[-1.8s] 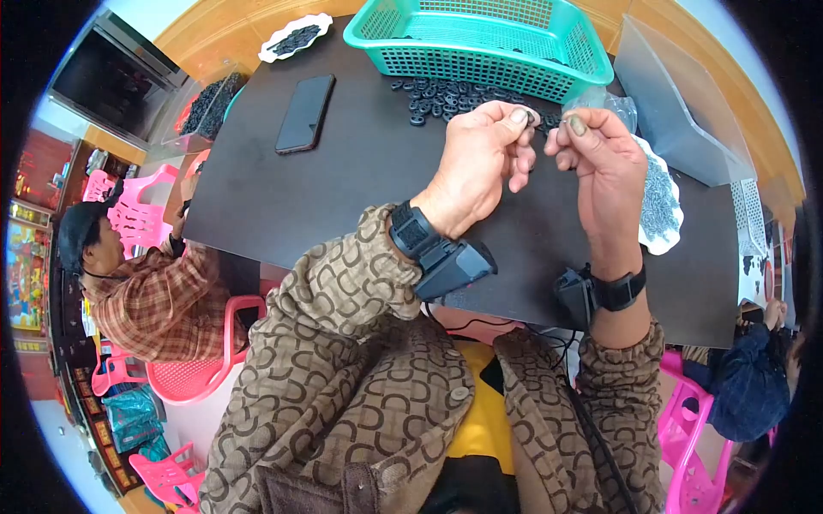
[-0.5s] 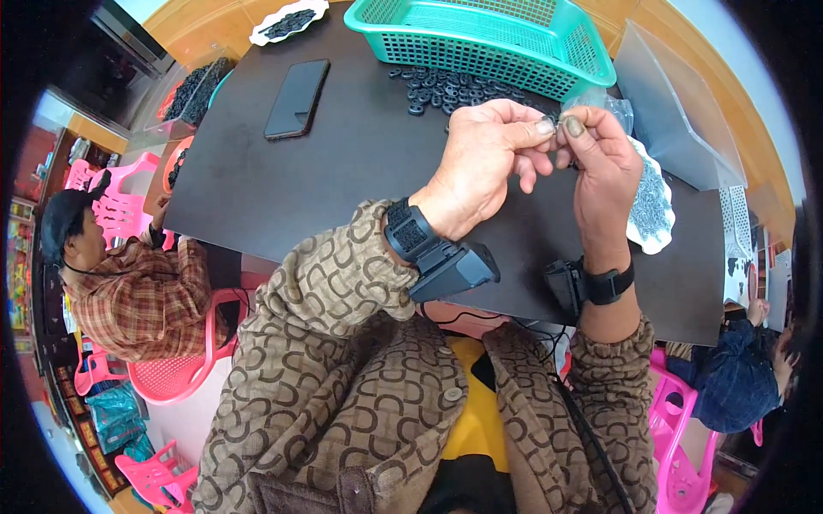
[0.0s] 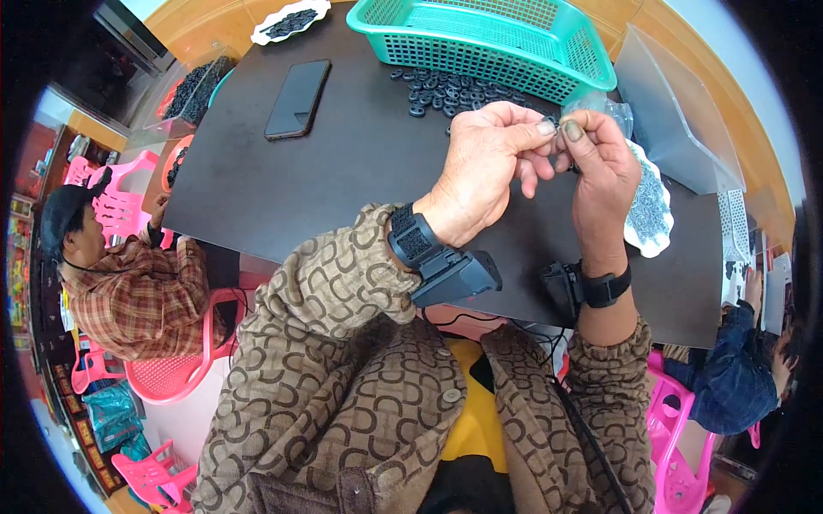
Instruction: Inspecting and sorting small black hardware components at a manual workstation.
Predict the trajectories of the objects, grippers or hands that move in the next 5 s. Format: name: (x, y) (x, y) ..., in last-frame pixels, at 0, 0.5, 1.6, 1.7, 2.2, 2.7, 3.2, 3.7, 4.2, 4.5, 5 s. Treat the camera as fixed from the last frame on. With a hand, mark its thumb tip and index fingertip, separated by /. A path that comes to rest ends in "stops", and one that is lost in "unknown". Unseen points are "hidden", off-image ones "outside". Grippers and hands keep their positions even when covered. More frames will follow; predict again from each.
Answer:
small black plastic insert: (553, 122) (551, 123) (549, 137) (546, 138) (534, 129) (534, 130) (486, 98) (494, 104) (519, 101) stops
black oval plastic housing: hidden hidden hidden hidden hidden hidden (521, 162) (512, 159) (505, 153) (502, 152) (503, 162)
left hand: (539, 133)/(542, 142) (538, 133)/(539, 142) (542, 151)/(540, 157) (541, 153)/(539, 159) (526, 141)/(526, 147) (528, 142)/(528, 150) (478, 111)/(479, 119) (487, 117)/(491, 122) (504, 114)/(523, 122) (491, 114)/(511, 122) (499, 116)/(527, 122)
right hand: (565, 138)/(559, 134) (563, 137)/(556, 136) (558, 147)/(556, 147) (552, 150)/(552, 149) (556, 141)/(549, 135) (543, 145)/(540, 145) (524, 177)/(530, 170) (519, 175)/(522, 166) (550, 151)/(540, 137) (535, 160)/(527, 144) (509, 181)/(507, 166)

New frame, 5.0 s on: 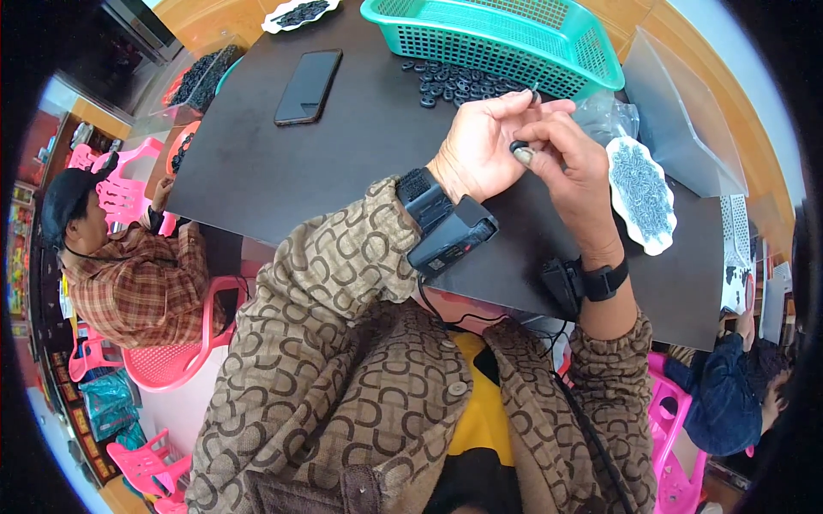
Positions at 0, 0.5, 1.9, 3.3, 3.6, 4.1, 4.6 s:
small black plastic insert: (535, 90) (553, 99) (564, 110) hidden hidden hidden hidden
black oval plastic housing: (518, 146) (578, 114) (572, 112) (589, 126) (591, 119) stops
left hand: (515, 101)/(543, 109) (530, 107)/(542, 116) (557, 126)/(551, 131) (581, 140)/(588, 130) (580, 131)/(590, 121) (588, 133)/(593, 115) (582, 133)/(578, 127)
right hand: (524, 166)/(523, 150) (577, 131)/(566, 122) (578, 128)/(566, 122) (589, 135)/(577, 150) (596, 131)/(582, 146) (607, 130)/(587, 135) (605, 132)/(583, 137)

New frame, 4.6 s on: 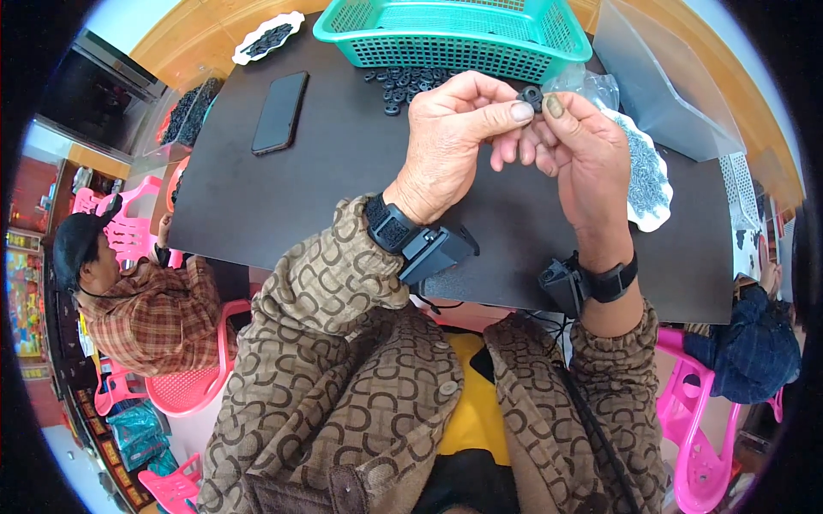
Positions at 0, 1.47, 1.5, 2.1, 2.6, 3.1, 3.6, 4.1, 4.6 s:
black oval plastic housing: (532, 98) (566, 103) (566, 101) (567, 102) (554, 96) (711, 105) hidden hidden hidden
left hand: (516, 119)/(513, 113) (562, 135)/(566, 99) (564, 136)/(568, 99) (565, 138)/(566, 94) (556, 129)/(553, 97) (516, 118)/(510, 116) (452, 161)/(443, 151) (560, 182)/(554, 166) (557, 113)/(544, 104)
right hand: (546, 112)/(525, 123) (584, 111)/(551, 119) (586, 111)/(553, 118) (582, 108)/(557, 121) (567, 108)/(547, 125) (717, 122)/(709, 122) (622, 177)/(628, 163) (668, 194)/(665, 193) (703, 239)/(703, 238)

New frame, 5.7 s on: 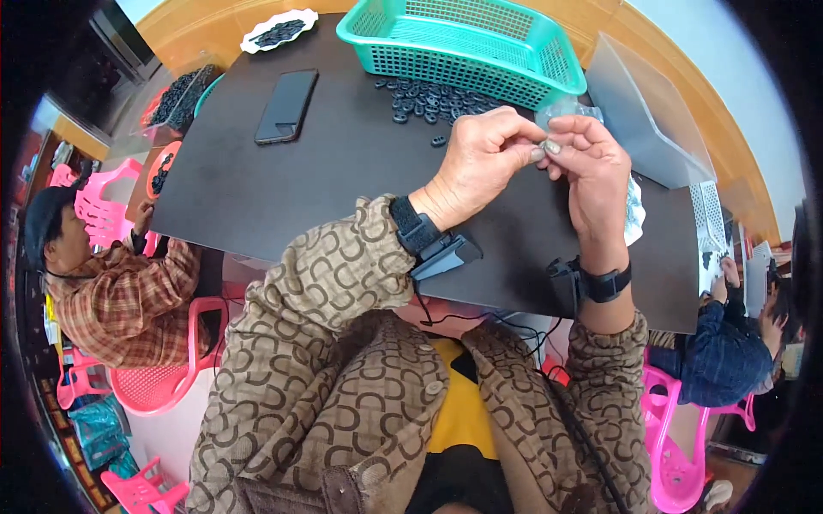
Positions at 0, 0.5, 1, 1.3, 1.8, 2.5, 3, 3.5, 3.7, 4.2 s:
left hand: (535, 169)/(539, 153) (547, 159)/(548, 144) (538, 149)/(540, 158) (533, 143)/(537, 154) (534, 142)/(539, 152) (535, 152)/(539, 162) (533, 151)/(535, 164) (531, 151)/(529, 159) (512, 161)/(501, 165) (528, 165)/(519, 179)
right hand: (549, 154)/(548, 137) (561, 145)/(562, 122) (557, 148)/(562, 121) (548, 148)/(544, 132) (550, 147)/(540, 136) (552, 153)/(547, 148) (551, 160)/(549, 156) (561, 152)/(561, 148) (605, 151)/(603, 148) (549, 167)/(544, 161)

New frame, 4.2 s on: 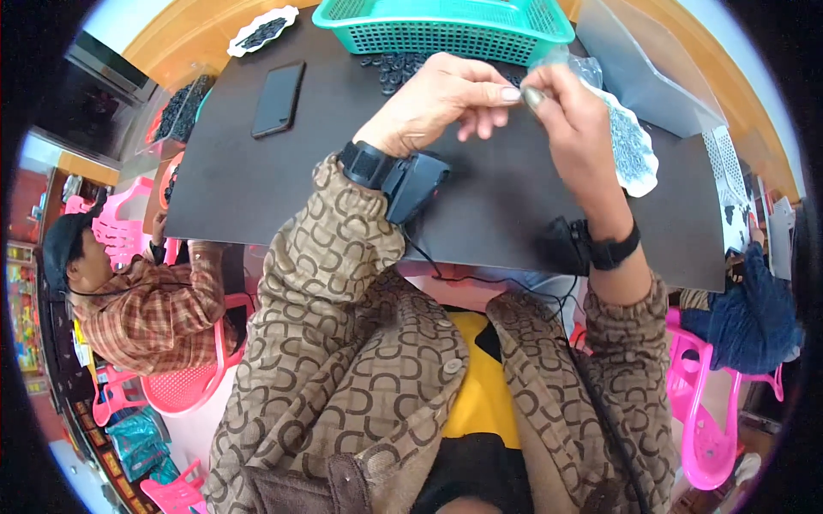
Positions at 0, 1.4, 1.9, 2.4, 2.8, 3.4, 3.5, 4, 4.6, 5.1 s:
tiny metal spring: (521, 93) (495, 65) (586, 37) (572, 41) (580, 37) (577, 42) (575, 41) (573, 43) (511, 64) (505, 65)
left hand: (506, 103)/(501, 119) (474, 63)/(474, 86) (440, 95)/(439, 88) (471, 114)/(461, 101) (449, 103)/(446, 90) (469, 116)/(460, 105) (470, 119)/(460, 105) (464, 121)/(457, 110) (475, 60)/(485, 60) (489, 72)/(491, 70)
right hand: (531, 103)/(525, 97) (498, 83)/(490, 77) (593, 52)/(576, 51) (576, 52)/(561, 56) (584, 51)/(570, 56) (578, 52)/(565, 58) (577, 51)/(564, 58) (573, 56)/(559, 57) (515, 74)/(511, 77) (507, 77)/(504, 78)

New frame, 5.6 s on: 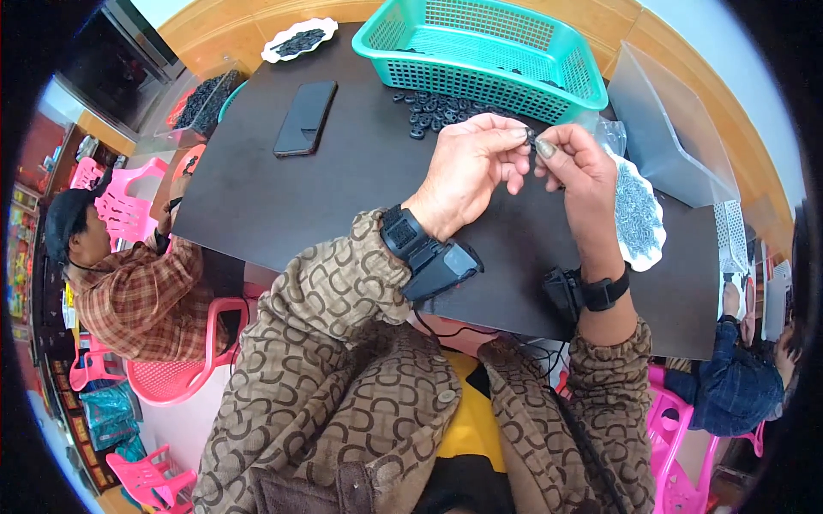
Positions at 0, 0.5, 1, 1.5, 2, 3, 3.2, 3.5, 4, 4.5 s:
small black plastic insert: (530, 136) (534, 141) (536, 144) (530, 143) (528, 142) (532, 141) (527, 137) (518, 136) (522, 139) (511, 141)
left hand: (511, 140)/(520, 146) (518, 142)/(524, 143) (525, 147)/(533, 148) (519, 147)/(524, 144) (519, 152)/(523, 145) (522, 151)/(527, 159) (521, 149)/(525, 158) (511, 147)/(517, 157) (512, 149)/(517, 158) (502, 149)/(506, 158)
right hand: (542, 157)/(537, 157) (544, 155)/(538, 157) (544, 155)/(541, 155) (537, 159)/(538, 157) (537, 157)/(537, 158) (540, 154)/(540, 152) (532, 154)/(532, 153) (536, 155)/(532, 145) (535, 151)/(532, 146) (519, 154)/(519, 154)

